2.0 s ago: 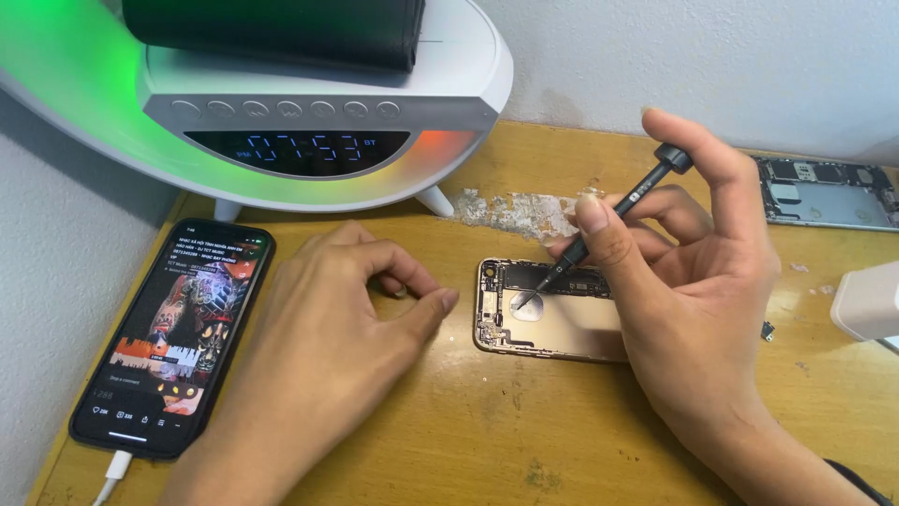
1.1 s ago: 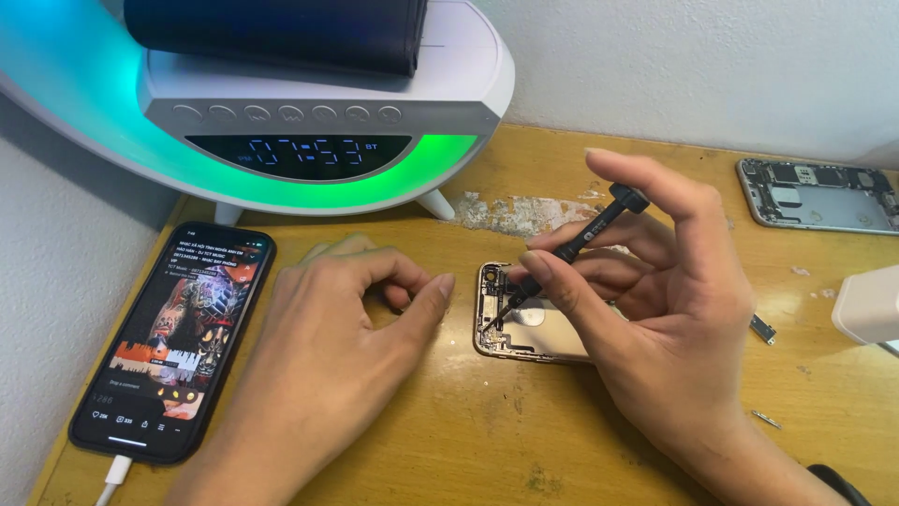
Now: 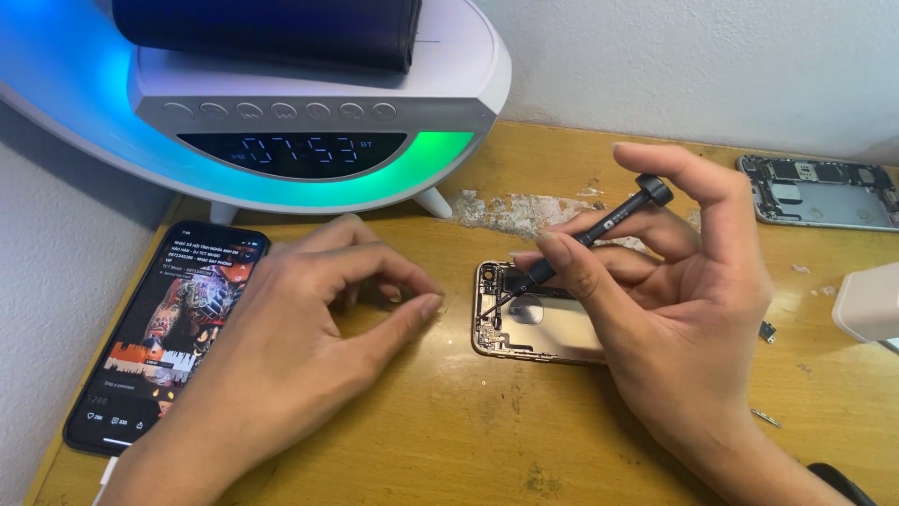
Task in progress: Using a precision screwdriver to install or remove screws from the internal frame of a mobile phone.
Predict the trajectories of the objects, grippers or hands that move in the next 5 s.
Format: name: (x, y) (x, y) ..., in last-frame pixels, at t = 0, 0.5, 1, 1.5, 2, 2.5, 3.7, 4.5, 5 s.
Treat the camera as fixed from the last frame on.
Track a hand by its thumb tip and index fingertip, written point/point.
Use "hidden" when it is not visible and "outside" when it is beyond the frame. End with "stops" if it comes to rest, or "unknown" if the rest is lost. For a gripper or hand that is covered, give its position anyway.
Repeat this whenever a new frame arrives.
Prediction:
black precision screwdriver: (573, 249) (572, 246) (579, 245) (606, 225) (584, 239) (581, 244) (508, 233) (561, 200) (548, 214)
left hand: (435, 308)/(434, 303) (431, 346)/(416, 336) (459, 315)/(445, 316) (453, 306)/(453, 319) (503, 340)/(490, 261) (515, 348)/(498, 263) stops
right hand: (548, 247)/(622, 164) (549, 246)/(620, 166) (557, 241)/(633, 162) (586, 222)/(656, 141) (558, 255)/(622, 157) (547, 257)/(602, 180) (556, 206)/(470, 121) (507, 213)/(585, 78) (507, 226)/(548, 112)

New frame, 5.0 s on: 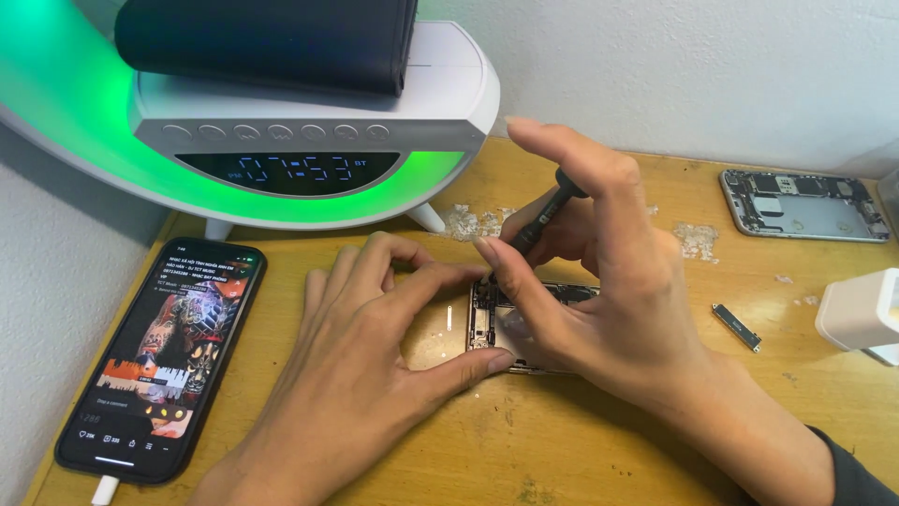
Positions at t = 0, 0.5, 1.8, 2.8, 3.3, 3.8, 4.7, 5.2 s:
black precision screwdriver: (531, 232) (522, 238) (520, 246) (549, 237) (547, 237) (535, 251) (527, 260) (524, 258)
left hand: (503, 359)/(485, 278) (509, 361)/(494, 269) (475, 330)/(470, 268) (492, 347)/(463, 263) (493, 350)/(477, 262) (492, 348)/(487, 283) (494, 350)/(488, 281) (493, 349)/(489, 271)
right hand: (492, 244)/(528, 136) (491, 255)/(504, 121) (488, 266)/(501, 172) (508, 251)/(536, 134) (509, 253)/(532, 142) (488, 257)/(507, 169) (544, 234)/(475, 173) (533, 207)/(496, 138)

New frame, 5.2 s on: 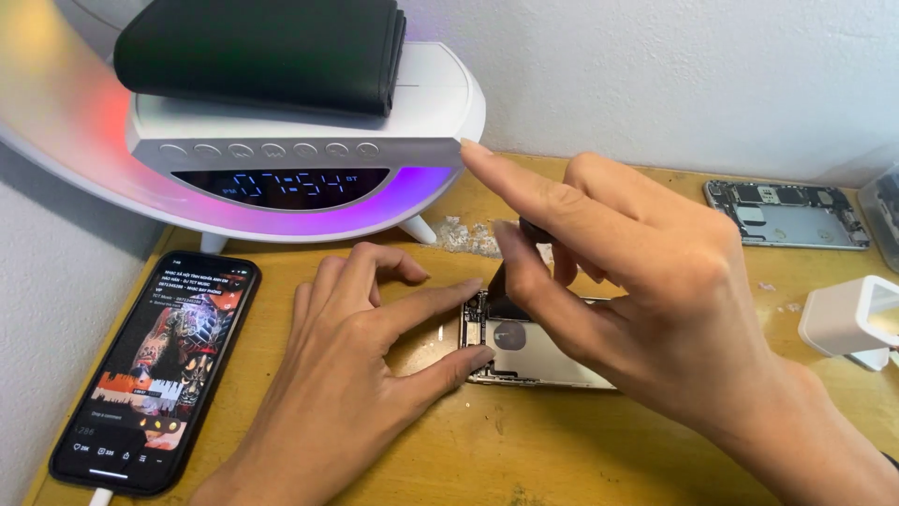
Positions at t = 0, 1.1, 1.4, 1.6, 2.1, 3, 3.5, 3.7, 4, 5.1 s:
black precision screwdriver: (508, 267) (491, 256) (493, 254) (494, 254) (501, 246) (519, 224) (587, 200) (667, 230) (691, 259) (700, 279)
left hand: (483, 356)/(478, 280) (475, 345)/(462, 267) (473, 342)/(458, 284) (473, 344)/(461, 280) (465, 340)/(462, 284) (453, 297)/(450, 272) (453, 284)/(445, 274) (450, 286)/(444, 276) (472, 289)/(454, 278) (542, 377)/(530, 300)
right hand: (517, 218)/(479, 154) (471, 272)/(468, 173) (478, 274)/(470, 171) (482, 274)/(469, 171) (486, 266)/(480, 164) (493, 240)/(520, 154) (557, 207)/(602, 115) (637, 230)/(695, 145) (659, 259)/(722, 168) (669, 254)/(717, 189)

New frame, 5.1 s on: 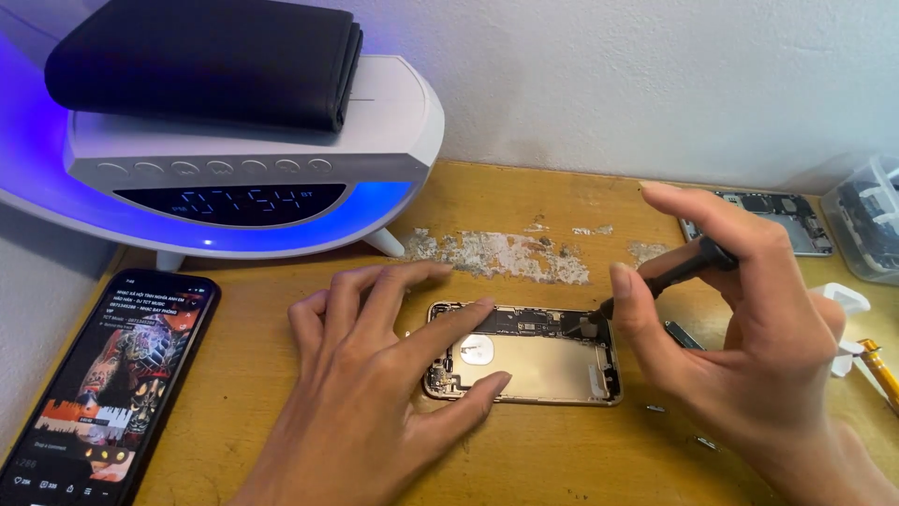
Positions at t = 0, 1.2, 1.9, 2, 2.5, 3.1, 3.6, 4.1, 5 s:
black precision screwdriver: (652, 287) (632, 290) (634, 287) (636, 287) (640, 290) (648, 289) (644, 290) (645, 284) (635, 294)
left hand: (501, 389)/(490, 310) (500, 390)/(488, 307) (502, 390)/(488, 310) (502, 390)/(489, 309) (499, 391)/(489, 312) (500, 391)/(473, 306) stops
right hand: (623, 262)/(666, 197) (687, 269)/(624, 170) (613, 247)/(638, 170) (649, 230)/(640, 175) (604, 278)/(643, 198) (613, 270)/(651, 213) (603, 294)/(640, 207) (616, 300)/(643, 196) (601, 305)/(620, 239)

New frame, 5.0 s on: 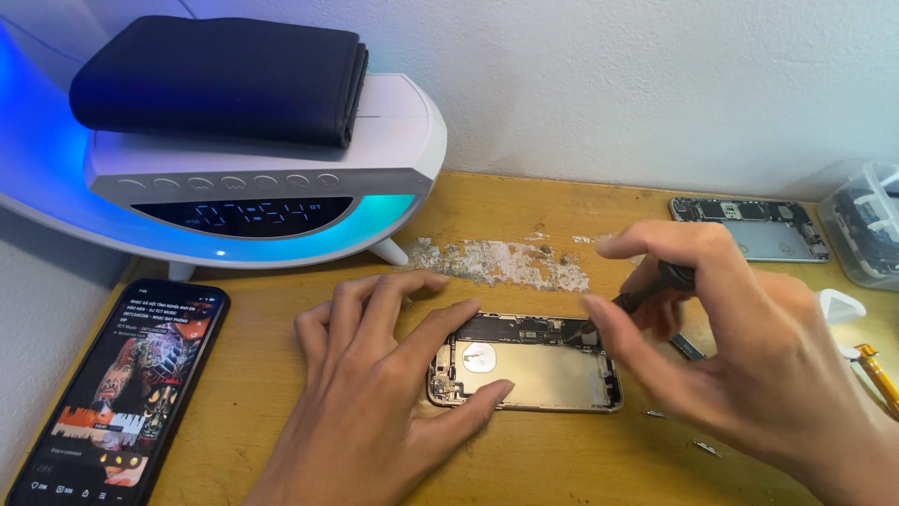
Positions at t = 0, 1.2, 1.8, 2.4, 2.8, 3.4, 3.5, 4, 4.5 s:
black precision screwdriver: (631, 299) (634, 299) (633, 292) (634, 292) (644, 278) (557, 308) (557, 308) (565, 305) (659, 268)
left hand: (501, 395)/(472, 311) (501, 397)/(474, 309) (502, 399)/(475, 308) (502, 397)/(473, 312) (500, 399)/(472, 307) (505, 395)/(469, 286) (509, 394)/(476, 287) (507, 393)/(474, 296) (504, 388)/(468, 295)
right hand: (599, 310)/(616, 246) (602, 308)/(624, 238) (598, 315)/(619, 230) (602, 312)/(620, 230) (594, 301)/(651, 238) (536, 325)/(591, 342) (535, 327)/(587, 342) (542, 319)/(577, 322) (614, 259)/(681, 203)

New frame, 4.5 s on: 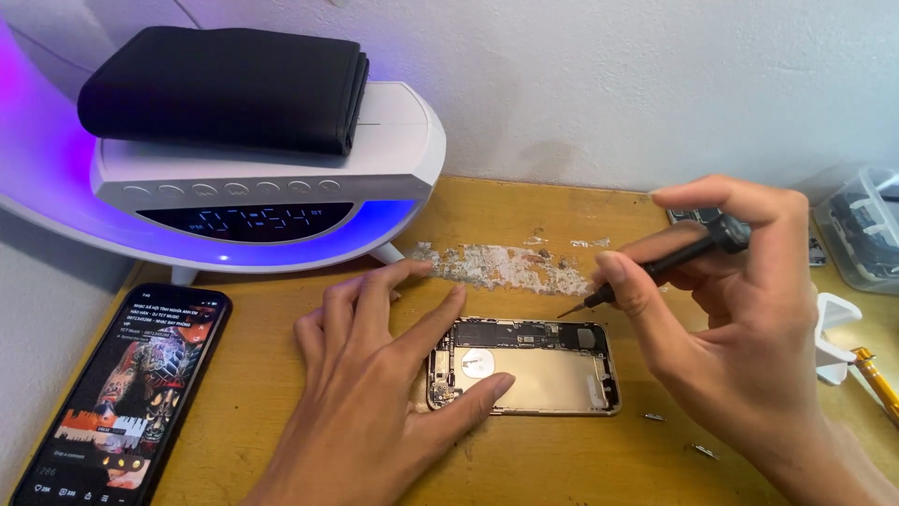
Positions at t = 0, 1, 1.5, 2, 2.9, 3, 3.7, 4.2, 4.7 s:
black precision screwdriver: (655, 270) (642, 280) (637, 289) (620, 289) (625, 285) (624, 285) (627, 288) (634, 283) (578, 293)
left hand: (503, 389)/(467, 297) (497, 396)/(492, 322) (497, 395)/(489, 328) (496, 396)/(486, 327) (497, 395)/(488, 327) (498, 394)/(487, 326) (498, 396)/(488, 328) (498, 396)/(487, 328) (507, 400)/(465, 278)
right hand: (610, 261)/(675, 205) (597, 273)/(640, 221) (581, 284)/(632, 243) (608, 264)/(581, 222) (627, 266)/(593, 199) (678, 283)/(599, 199) (636, 276)/(610, 217) (591, 296)/(624, 210) (549, 317)/(588, 256)

